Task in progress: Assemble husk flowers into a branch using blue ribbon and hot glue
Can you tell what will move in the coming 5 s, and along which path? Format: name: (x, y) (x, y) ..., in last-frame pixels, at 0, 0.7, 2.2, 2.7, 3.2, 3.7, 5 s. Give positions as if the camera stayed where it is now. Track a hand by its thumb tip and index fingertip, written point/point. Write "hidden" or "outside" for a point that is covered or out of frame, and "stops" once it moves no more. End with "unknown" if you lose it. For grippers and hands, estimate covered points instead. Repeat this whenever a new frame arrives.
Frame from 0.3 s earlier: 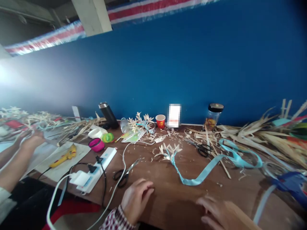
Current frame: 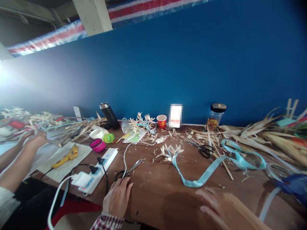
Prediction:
husk flower branch with blue-wrapped stem: (173, 158) (173, 158) (162, 165) (162, 168) (162, 168) (156, 157) (154, 146)
black-handled scissors: (128, 173) (180, 183) (199, 198) (203, 204) (202, 204) (207, 206) (194, 214)
left hand: (129, 182)/(130, 178) (174, 193)/(176, 189) (170, 181)/(173, 180) (167, 188)/(172, 185) (169, 179)/(162, 186) (169, 167)/(165, 172) (167, 161)/(167, 155)

